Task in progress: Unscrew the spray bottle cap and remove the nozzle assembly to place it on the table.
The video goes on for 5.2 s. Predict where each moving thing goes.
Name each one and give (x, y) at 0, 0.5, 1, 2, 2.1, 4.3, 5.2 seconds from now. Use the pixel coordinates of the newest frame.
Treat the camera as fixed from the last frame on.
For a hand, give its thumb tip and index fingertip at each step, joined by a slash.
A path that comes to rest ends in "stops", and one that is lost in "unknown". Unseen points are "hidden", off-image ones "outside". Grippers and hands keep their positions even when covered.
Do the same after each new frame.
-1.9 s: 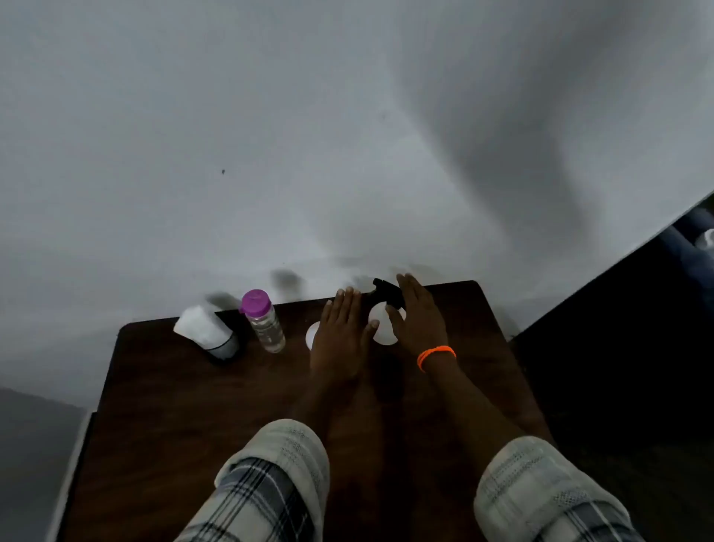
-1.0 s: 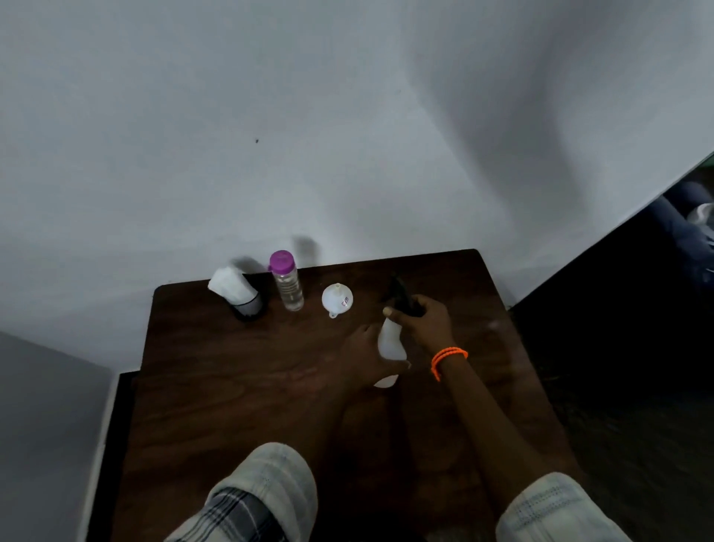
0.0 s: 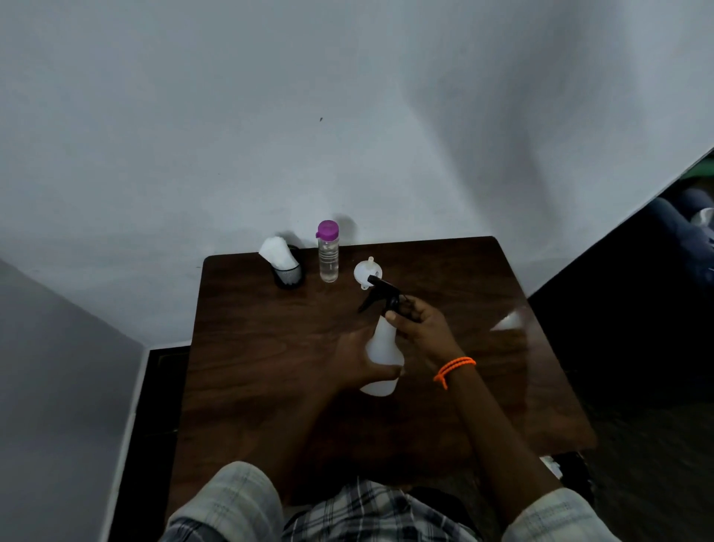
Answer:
white spray bottle body: (382, 360) (376, 359) (375, 362) (364, 358) (363, 358) (350, 347) (362, 350)
black spray nozzle with tube: (385, 294) (376, 293) (373, 297) (393, 249) (405, 240) (462, 290) (402, 338)
left hand: (401, 368)/(385, 340) (395, 372)/(381, 339) (394, 372)/(377, 331) (381, 380)/(361, 334) (379, 380)/(359, 334) (359, 364)/(340, 329) (370, 372)/(351, 324)
right hand: (389, 319)/(389, 303) (387, 320)/(387, 291) (379, 323)/(386, 289) (391, 285)/(394, 260) (396, 275)/(402, 257) (449, 296)/(451, 295) (389, 347)/(409, 340)

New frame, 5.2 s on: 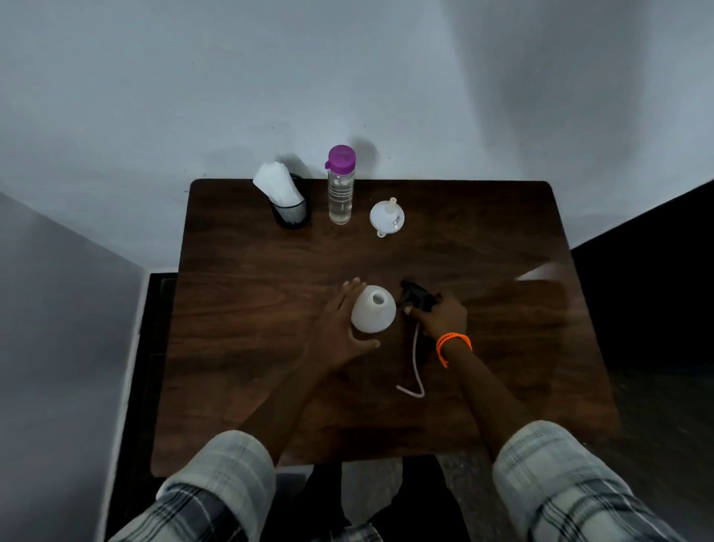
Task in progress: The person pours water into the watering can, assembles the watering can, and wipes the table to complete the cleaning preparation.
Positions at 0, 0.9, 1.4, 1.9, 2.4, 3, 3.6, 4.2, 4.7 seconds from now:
white plastic funnel: (387, 217) (388, 213) (405, 209) (431, 237) (407, 261) (387, 287) (382, 296) (378, 292) (378, 292)
left hand: (379, 342)/(361, 282) (386, 230)/(375, 221) (389, 227)/(391, 200) (392, 237)/(427, 206) (373, 262)/(370, 242) (357, 289)/(355, 273) (354, 299)/(353, 286) (335, 283)/(333, 270) (337, 199)/(317, 185)
right hand: (404, 311)/(428, 303) (399, 229)/(394, 214) (421, 225)/(420, 212) (457, 217)/(435, 234) (433, 263)/(429, 245) (410, 290)/(409, 270) (405, 300)/(404, 281) (410, 279)/(410, 272) (370, 225)/(376, 211)

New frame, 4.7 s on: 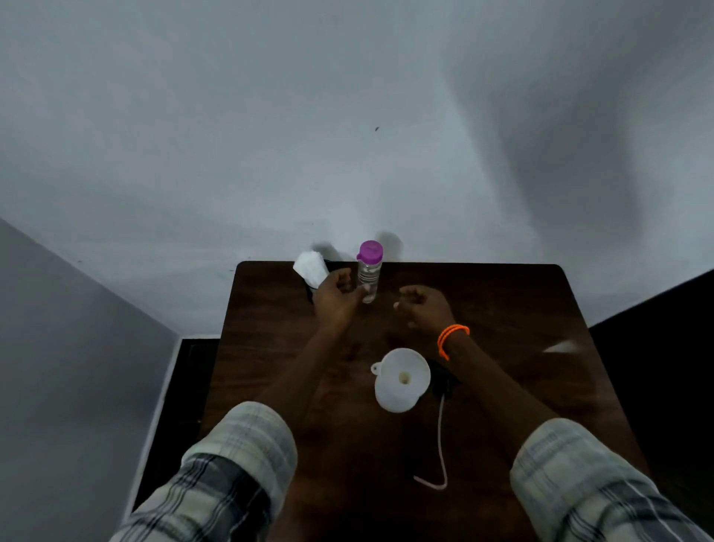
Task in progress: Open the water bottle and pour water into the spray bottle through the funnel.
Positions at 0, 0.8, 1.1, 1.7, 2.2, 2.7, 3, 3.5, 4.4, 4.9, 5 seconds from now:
clear water bottle: (368, 279) (395, 285) (417, 281) (447, 311) (438, 330) (435, 342) (436, 345) (440, 353) (439, 344) (440, 338) (441, 335)
purple bottle cap: (370, 251) (381, 248) (406, 229) (427, 238) (428, 263) (425, 275) (426, 283) (432, 288) (432, 280) (431, 272) (419, 263)
left hand: (367, 287)/(350, 274) (401, 263)/(385, 257) (412, 252)/(399, 234) (422, 252)/(429, 220) (449, 280)/(424, 254) (433, 270)/(434, 230) (441, 285)/(435, 239) (429, 300)/(441, 258) (457, 302)/(456, 250) (463, 282)/(441, 261) (446, 266)/(432, 259)
right hand: (395, 308)/(400, 295) (384, 291)/(390, 267) (410, 284)/(411, 261) (443, 302)/(426, 286) (428, 338)/(423, 306) (423, 351)/(421, 316) (424, 357)/(422, 321) (428, 367)/(426, 328) (428, 360)/(426, 321) (432, 356)/(430, 318) (433, 356)/(434, 317)

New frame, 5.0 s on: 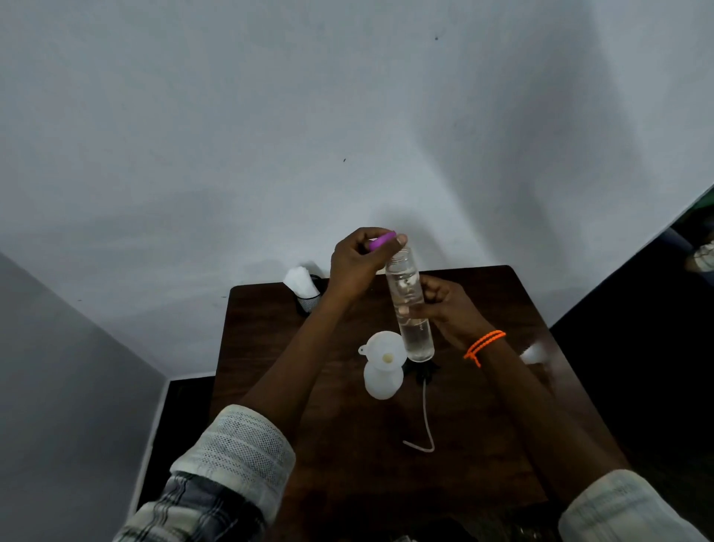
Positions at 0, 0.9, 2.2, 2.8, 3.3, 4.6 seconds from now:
clear water bottle: (409, 306) (435, 331) (445, 345) (446, 345) (448, 345) (458, 337)
purple bottle cap: (383, 241) hidden (346, 350) stops
left hand: (402, 239)/(393, 239) (357, 332)/(350, 353) (369, 351)/(366, 359) stops
right hand: (403, 315)/(400, 287) (428, 350)/(427, 314) (439, 363)/(429, 338) (436, 359)/(428, 334) (439, 359)/(432, 334) (448, 358)/(440, 321)

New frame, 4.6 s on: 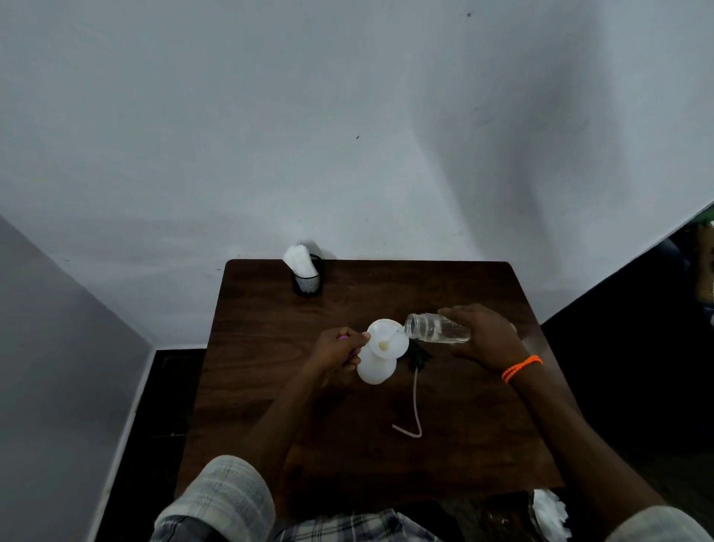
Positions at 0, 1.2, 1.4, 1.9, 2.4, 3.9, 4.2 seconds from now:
clear water bottle: (459, 330) (464, 325) (464, 323) (466, 319) (468, 316) (472, 310) (473, 309)
right hand: (447, 349)/(441, 311) (455, 348)/(446, 305) (455, 347)/(445, 304) (457, 344)/(447, 301) (461, 340)/(448, 299) (460, 332)/(454, 295) (460, 332)/(453, 294)

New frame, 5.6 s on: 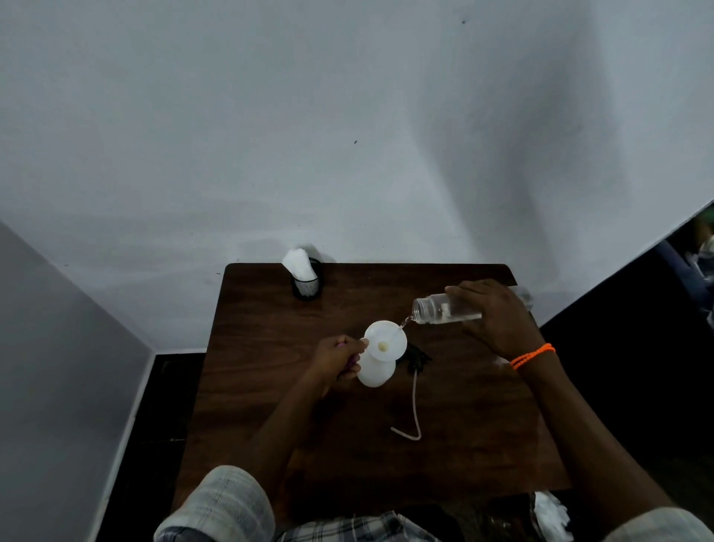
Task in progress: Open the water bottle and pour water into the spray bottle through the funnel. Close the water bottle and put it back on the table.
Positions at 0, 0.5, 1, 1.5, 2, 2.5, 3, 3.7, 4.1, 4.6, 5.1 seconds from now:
clear water bottle: (471, 305) (470, 305) (468, 305) (464, 305) (458, 318) (441, 331) (415, 322) (410, 324) (414, 322) (403, 322) (404, 320)
purple bottle cap: (340, 345) (340, 346) (339, 348) (340, 360) (331, 356) (334, 302) (397, 248) (393, 263) (390, 265) (385, 259) (387, 258)
left hand: (367, 344)/(360, 354) (368, 343)/(359, 355) (367, 343)/(357, 356) (355, 335)/(355, 352) (324, 332)/(339, 351) (346, 298)/(336, 305) (409, 252)/(397, 237) (394, 269)/(393, 255) (394, 270)/(394, 257) (394, 264)/(384, 255) (388, 268)/(380, 257)
right hand: (463, 328)/(451, 292) (460, 325)/(449, 292) (459, 325)/(446, 291) (456, 325)/(442, 293) (444, 336)/(438, 305) (428, 344)/(438, 311) (405, 318)/(409, 301) (391, 322)/(398, 298) (393, 323)/(401, 293) (385, 321)/(393, 293) (387, 319)/(394, 291)

